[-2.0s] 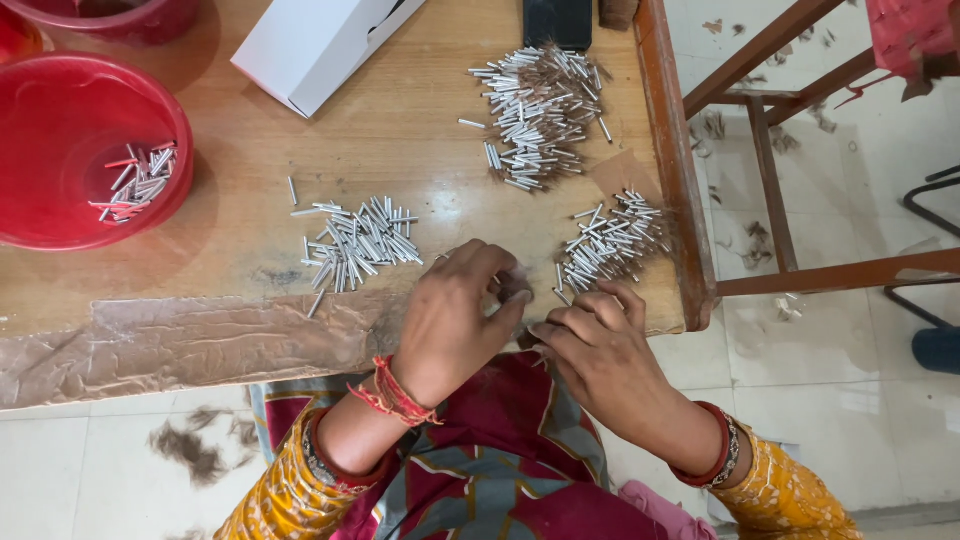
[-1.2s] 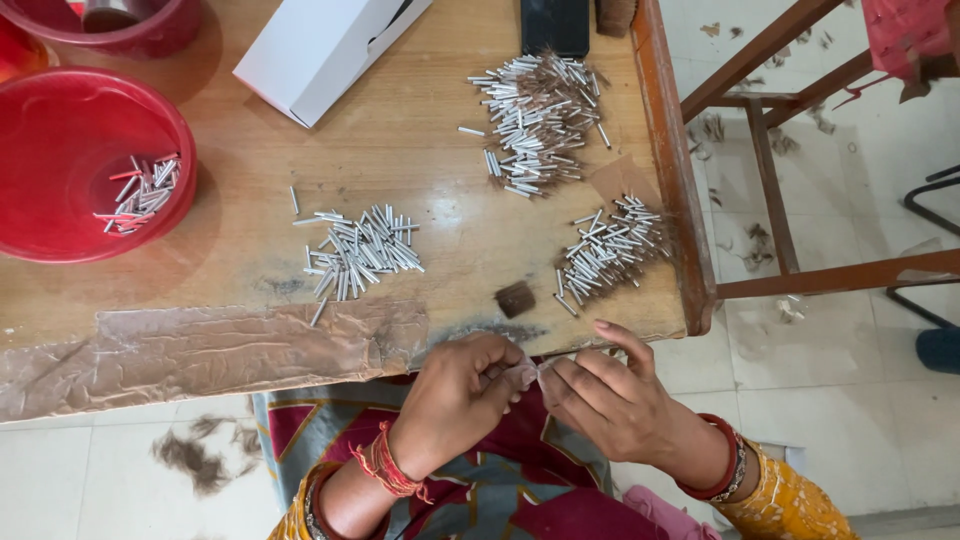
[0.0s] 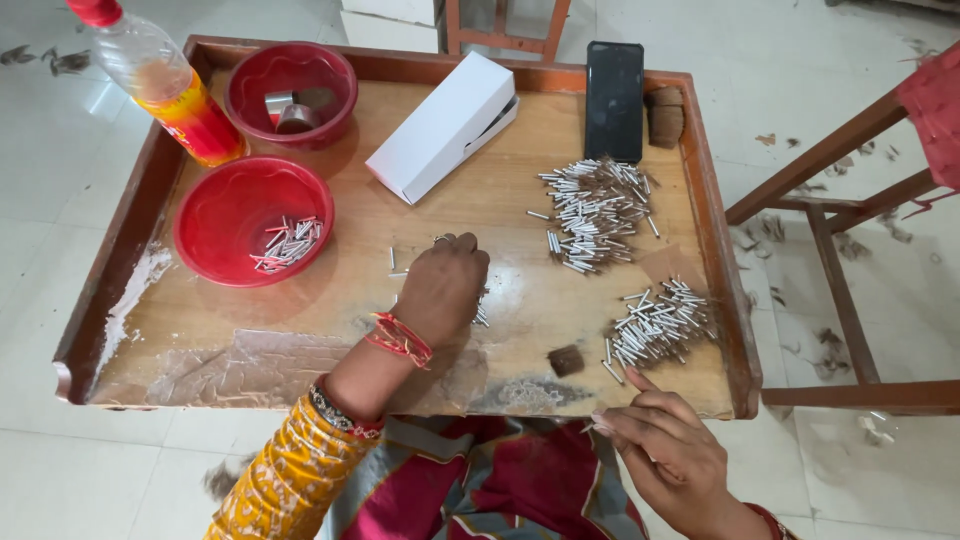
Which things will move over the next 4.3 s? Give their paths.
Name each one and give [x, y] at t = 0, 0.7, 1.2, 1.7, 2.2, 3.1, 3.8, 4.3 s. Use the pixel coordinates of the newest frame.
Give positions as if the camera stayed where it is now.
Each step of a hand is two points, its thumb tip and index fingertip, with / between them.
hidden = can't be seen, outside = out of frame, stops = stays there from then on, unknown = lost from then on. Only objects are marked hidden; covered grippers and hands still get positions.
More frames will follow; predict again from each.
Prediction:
left hand: [470, 282]/[473, 278] [562, 412]/[560, 402] [558, 414]/[553, 403] [557, 417]/[553, 406] [559, 418]/[556, 407] [552, 352]/[555, 336] [560, 369]/[565, 342] [562, 368]/[564, 338]
right hand: [614, 429]/[601, 408] [591, 436]/[589, 421] [585, 426]/[583, 407] [585, 434]/[581, 402] [593, 439]/[585, 411] [613, 394]/[578, 380] [590, 396]/[578, 384] [580, 413]/[570, 399]

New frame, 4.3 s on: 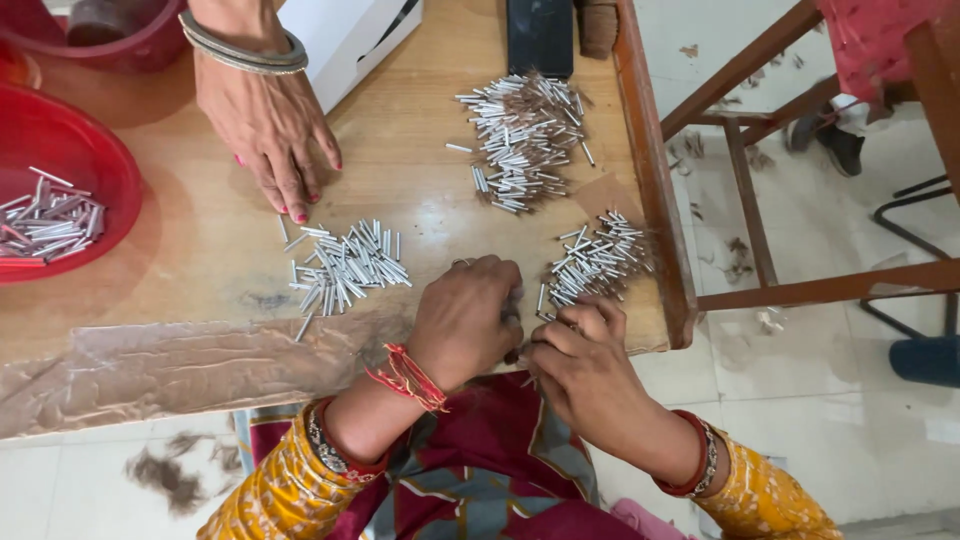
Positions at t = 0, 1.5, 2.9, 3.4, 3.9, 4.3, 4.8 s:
small silver metal tube: hidden hidden [523, 375] [525, 391] [516, 391] stops
left hand: [514, 326]/[515, 293] [525, 393]/[520, 394] [509, 371]/[516, 345] [507, 376]/[502, 361] [502, 382]/[498, 370] [491, 380]/[488, 370] [497, 385]/[492, 372]
right hand: [536, 373]/[525, 360] [544, 403]/[535, 375] [543, 383]/[541, 363] [544, 395]/[540, 380] [533, 397]/[526, 379] [522, 398]/[512, 374] [531, 405]/[518, 381]

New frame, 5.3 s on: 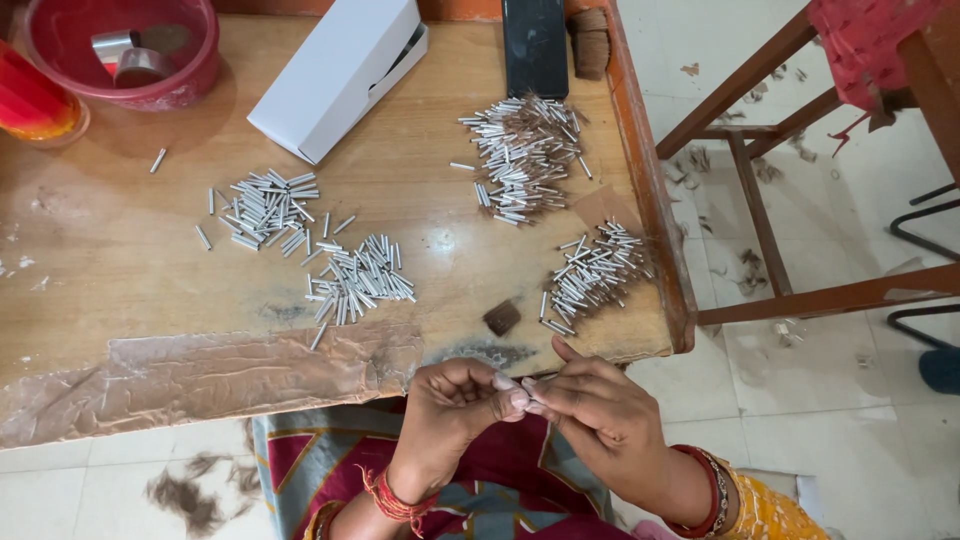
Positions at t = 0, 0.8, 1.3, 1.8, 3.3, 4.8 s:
small silver metal tube: [318, 336] [318, 336] [318, 336] [318, 336] [318, 336] [522, 383]
left hand: [512, 394]/[507, 385] [516, 322]/[517, 305] [522, 337]/[521, 309] [507, 315]/[493, 293] [463, 364]/[458, 362] [509, 378]/[502, 368]
right hand: [550, 409]/[536, 389] [571, 354]/[542, 346] [537, 362]/[538, 352] [543, 371]/[531, 354] [565, 395]/[552, 381] [540, 390]/[532, 371]

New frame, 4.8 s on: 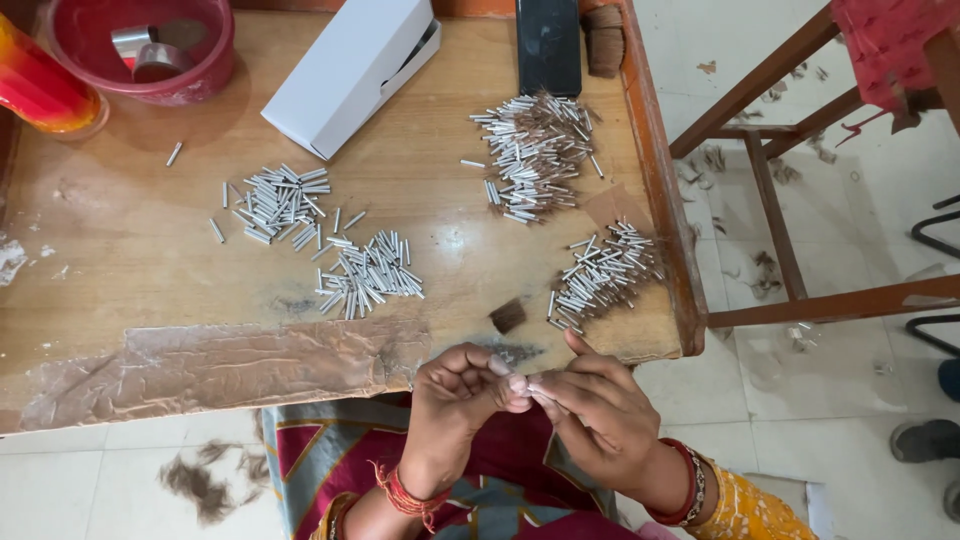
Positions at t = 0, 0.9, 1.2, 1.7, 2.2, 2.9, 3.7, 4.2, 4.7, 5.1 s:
small silver metal tube: [528, 388] [533, 386] [539, 390] [571, 324] hidden hidden hidden hidden hidden hidden
left hand: [515, 383]/[508, 372] [516, 382]/[509, 370] [522, 382]/[514, 372] [518, 336]/[517, 316] [524, 321]/[523, 308] [524, 338]/[520, 311] [500, 340]/[485, 324] [516, 377]/[519, 361] [533, 407]/[530, 396] [523, 408]/[528, 410]
right hand: [546, 395]/[538, 376] [547, 403]/[543, 374] [555, 403]/[547, 376] [595, 337]/[584, 325] [572, 350]/[541, 340] [545, 363]/[537, 354] [554, 361]/[549, 345] unknown

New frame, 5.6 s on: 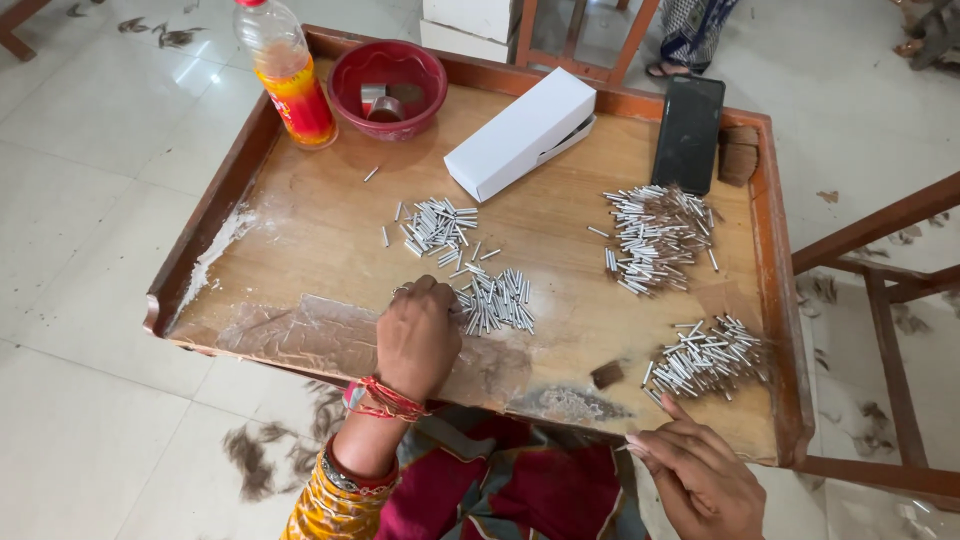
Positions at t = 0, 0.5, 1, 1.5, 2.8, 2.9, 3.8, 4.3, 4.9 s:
small silver metal tube: hidden [609, 436] [622, 453] [614, 434] [624, 442] [628, 446] [618, 441] hidden hidden
left hand: [444, 311]/[446, 312] [598, 424]/[602, 407] [607, 435]/[606, 424] [592, 424]/[588, 414] [601, 434]/[596, 422] [606, 436]/[600, 424] [605, 439]/[601, 431] [609, 380]/[618, 370] [614, 393]/[623, 371]
right hand: [648, 446]/[637, 425] [642, 453]/[638, 435] [637, 459]/[638, 442] [631, 444]/[628, 421] [626, 456]/[637, 419] [626, 457]/[633, 428] [640, 463]/[632, 440] [659, 443]/[631, 420] [636, 427]/[629, 412]

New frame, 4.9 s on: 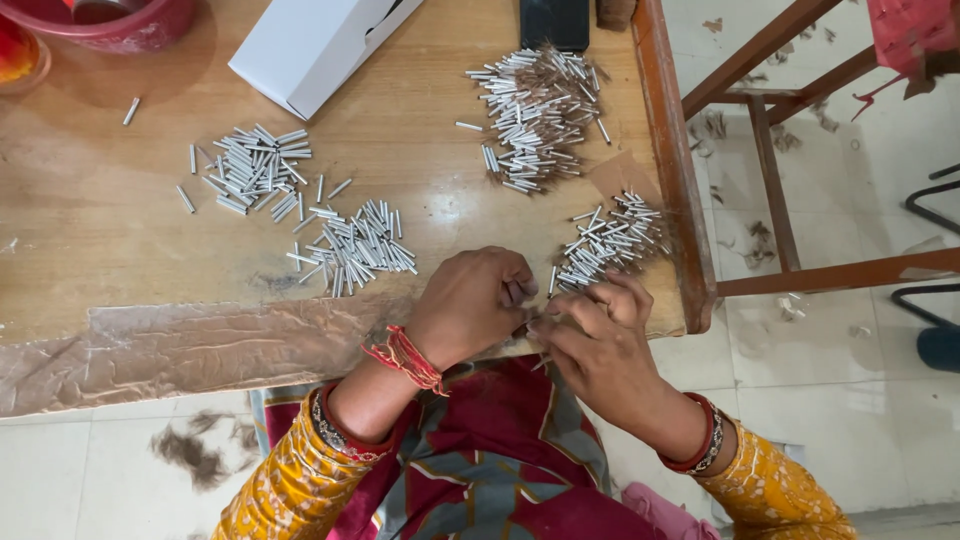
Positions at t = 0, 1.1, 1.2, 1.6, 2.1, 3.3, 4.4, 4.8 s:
left hand: [520, 315]/[524, 289] [489, 331]/[475, 310] [495, 327]/[482, 307] [515, 313]/[513, 290] [510, 310]/[506, 286] [415, 275]/[445, 232] [444, 281]/[448, 267] [450, 287]/[450, 276]
right hand: [548, 343]/[538, 333] [529, 365]/[527, 345] [532, 357]/[527, 336] [542, 348]/[529, 324] [541, 361]/[534, 349] [555, 315]/[554, 282] [535, 322]/[531, 299] [538, 338]/[540, 320]

